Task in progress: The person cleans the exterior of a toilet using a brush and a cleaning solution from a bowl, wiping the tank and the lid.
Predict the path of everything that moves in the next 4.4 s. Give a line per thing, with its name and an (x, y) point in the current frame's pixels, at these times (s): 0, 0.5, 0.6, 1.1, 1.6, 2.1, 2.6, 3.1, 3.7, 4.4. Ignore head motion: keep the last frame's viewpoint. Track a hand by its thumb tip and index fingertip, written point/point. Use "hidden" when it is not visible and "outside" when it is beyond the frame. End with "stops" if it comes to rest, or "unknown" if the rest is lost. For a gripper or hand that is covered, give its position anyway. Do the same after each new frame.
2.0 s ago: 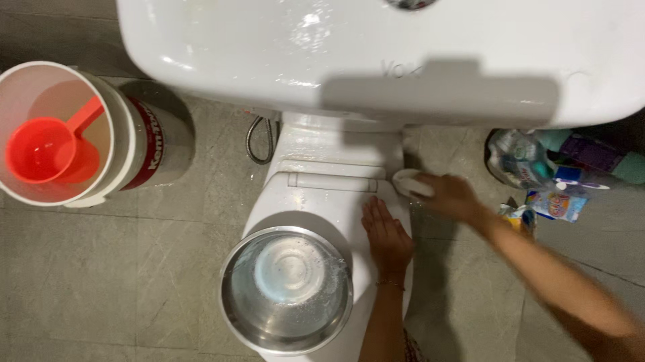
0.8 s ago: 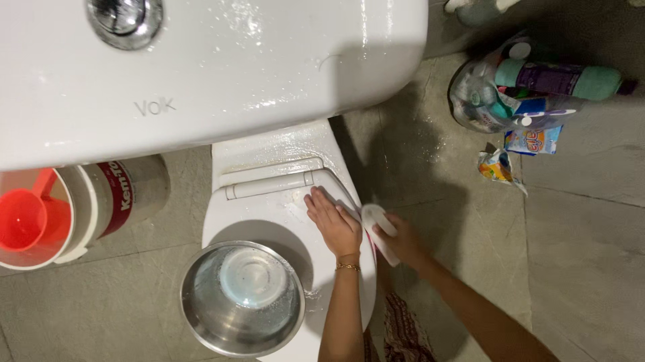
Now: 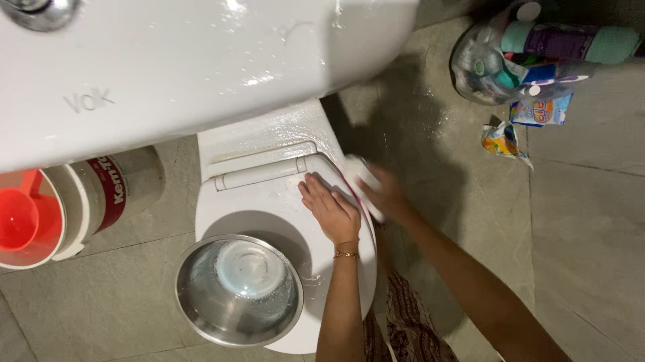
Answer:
stainless steel bowl: (239, 290) (239, 290) (239, 290) (239, 290) (239, 290) (239, 290) (239, 290) (239, 290) (254, 263) (242, 325)
white scrub brush with pink pad: (363, 186) (373, 203) (360, 168) (358, 167) (202, 152) (333, 139) (362, 173) (343, 216) (340, 244) (357, 236)
left hand: (334, 192)/(312, 175) (337, 193)/(316, 177) (337, 192)/(316, 176) (340, 192)/(319, 176) (342, 188)/(321, 174) (341, 187)/(323, 172) (342, 211)/(316, 189) (254, 324)/(227, 324) (271, 296)/(275, 301) (245, 347)/(246, 342)
right hand: (356, 181)/(363, 169) (357, 185)/(360, 167) (353, 171)/(358, 155) (352, 175)/(353, 153) (219, 163)/(206, 150) (328, 149)/(329, 130) (356, 179)/(364, 163) (335, 209)/(339, 207) (331, 242)/(337, 231) (353, 243)/(360, 218)

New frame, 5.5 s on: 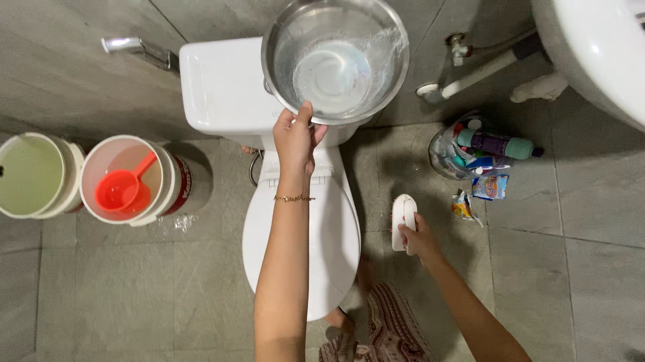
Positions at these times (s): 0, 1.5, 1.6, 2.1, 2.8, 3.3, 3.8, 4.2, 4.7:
stainless steel bowl: (335, 60) (324, 72) (319, 92) (276, 208) (263, 226) (265, 228) (261, 131) (324, 63) (327, 64)
white scrub brush with pink pad: (404, 222) (381, 239) (386, 237) (343, 229) (342, 231) (324, 249) (331, 239) (333, 234) (338, 228)
left hand: (308, 104)/(311, 111) (292, 128)/(289, 117) (287, 156)/(283, 143) (259, 259)/(239, 243) (261, 270)/(250, 263) (269, 273)/(262, 268) (245, 201)/(237, 185) (297, 126)/(295, 114) (297, 113)/(295, 107)
right hand: (399, 226)/(405, 216) (382, 238)/(382, 232) (386, 237)/(386, 232) (340, 226)/(344, 219) (337, 230)/(343, 223) (321, 247)/(322, 239) (336, 247)/(335, 232) (337, 243)/(337, 225) (337, 235)/(338, 220)

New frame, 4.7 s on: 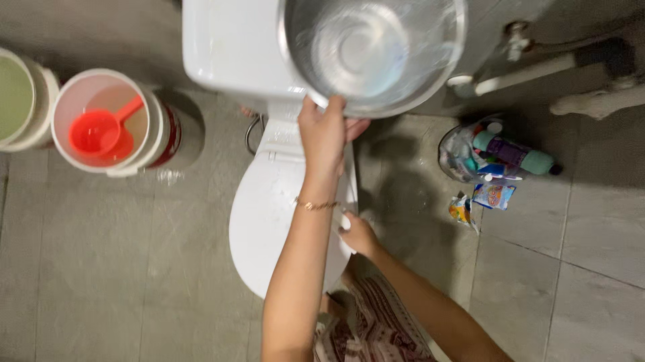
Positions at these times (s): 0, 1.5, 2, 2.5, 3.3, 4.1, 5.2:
stainless steel bowl: (371, 38) hidden hidden (348, 77) stops
white scrub brush with pink pad: (344, 221) (282, 213) (269, 237) (294, 247) (278, 171) (285, 233) (282, 162)
left hand: (342, 94)/(338, 85) (294, 302)/(285, 303) (299, 299)/(283, 298) (302, 300)/(286, 295) (306, 307)/(290, 293) (311, 306)/(293, 289) (314, 308)/(297, 289)
right hand: (342, 229)/(345, 212) (276, 223)/(280, 212) (273, 242)/(277, 223) (296, 251)/(291, 244) (285, 180)/(282, 177) (281, 238)/(284, 230) (275, 170)/(282, 162)

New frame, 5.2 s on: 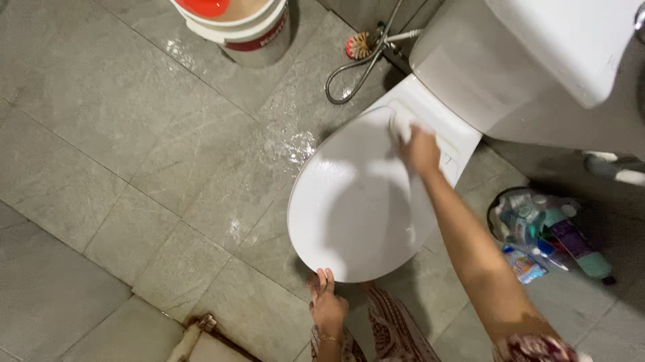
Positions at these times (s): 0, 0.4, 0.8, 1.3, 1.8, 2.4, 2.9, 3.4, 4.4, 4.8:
white scrub brush with pink pad: (402, 138) (331, 188) (421, 188) (441, 152) (425, 154) (424, 196) (437, 158) (414, 202) (401, 133) (431, 151)
left hand: (336, 301)/(327, 270) (332, 296)/(324, 268) (327, 294)/(319, 268) (334, 264)/(331, 250) (426, 193)/(441, 169) (414, 211)/(414, 199) (435, 154)/(432, 156) (411, 200)/(412, 203) (400, 134)/(394, 142) (430, 141)/(419, 153)
right hand: (391, 142)/(400, 137) (332, 202)/(326, 191) (411, 193)/(413, 183) (417, 173)/(425, 162) (414, 172)/(418, 162) (426, 200)/(426, 197) (435, 154)/(434, 161) (425, 202)/(432, 206) (396, 135)/(402, 132) (426, 142)/(431, 155)

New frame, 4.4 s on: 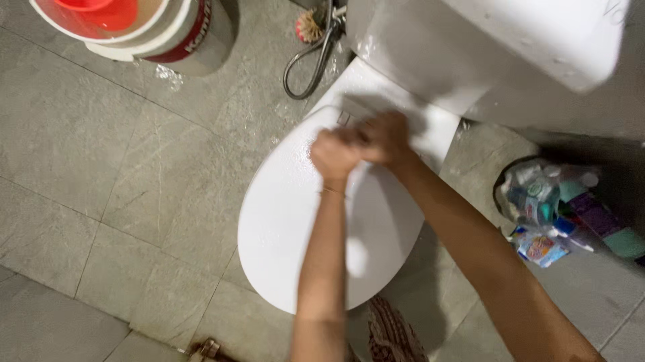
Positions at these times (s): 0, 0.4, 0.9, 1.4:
white scrub brush with pink pad: (353, 135) (394, 148) (304, 134) (364, 176)
left hand: (353, 136)/(350, 145) (389, 138)/(381, 152) (290, 127)/(292, 135) (357, 180)/(357, 190)
right hand: (346, 139)/(354, 134) (386, 139)/(397, 151) (293, 130)/(305, 132) (361, 179)/(372, 186)

